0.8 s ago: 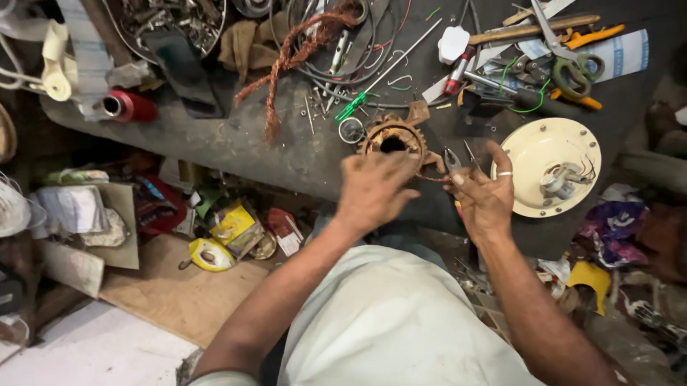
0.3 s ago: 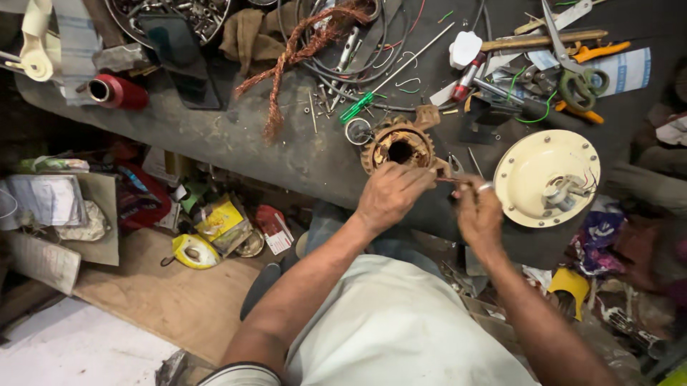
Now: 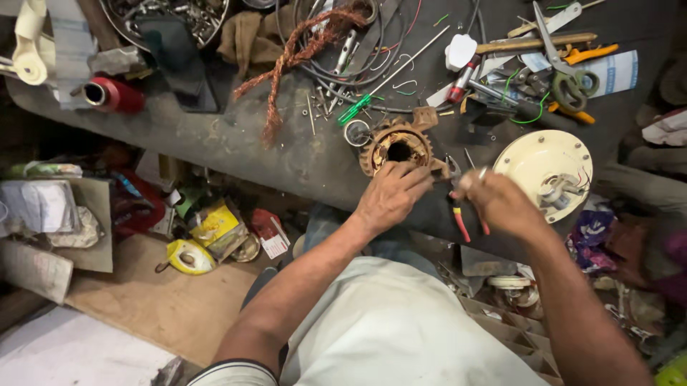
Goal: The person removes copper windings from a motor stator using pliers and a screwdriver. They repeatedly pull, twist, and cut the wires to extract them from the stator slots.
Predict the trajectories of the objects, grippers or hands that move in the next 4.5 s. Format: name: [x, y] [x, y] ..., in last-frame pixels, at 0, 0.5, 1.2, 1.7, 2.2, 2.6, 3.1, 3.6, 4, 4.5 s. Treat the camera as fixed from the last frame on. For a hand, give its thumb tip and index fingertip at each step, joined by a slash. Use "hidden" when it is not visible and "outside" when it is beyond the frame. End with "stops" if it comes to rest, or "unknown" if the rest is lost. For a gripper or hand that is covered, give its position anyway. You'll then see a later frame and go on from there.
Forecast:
rusty motor stator with capacitor: [398, 151] [399, 145] [413, 162] [399, 190] [421, 220] [422, 175] [417, 173] [412, 167] [414, 161] [421, 175]
red-handled pliers: [463, 198] [463, 198] [463, 198] [463, 198] [463, 198] [463, 198] [463, 198] [468, 249] [436, 296] [410, 295]
left hand: [422, 193]/[429, 177] [412, 182]/[423, 163] [378, 143]/[374, 136] [415, 188]/[408, 167] [458, 240]/[460, 218] [487, 195]/[492, 181] [461, 202]/[473, 186] [404, 208]/[376, 182] [393, 200]/[373, 174] [400, 207]/[378, 189]
right hand: [466, 188]/[458, 201] [470, 198]/[462, 210] [439, 203]/[472, 176] [382, 273]/[391, 264] [384, 244]/[395, 224] [428, 240]/[439, 229] [459, 228]/[474, 226] [454, 213]/[471, 208] [420, 254]/[425, 245] [414, 250]/[428, 233]

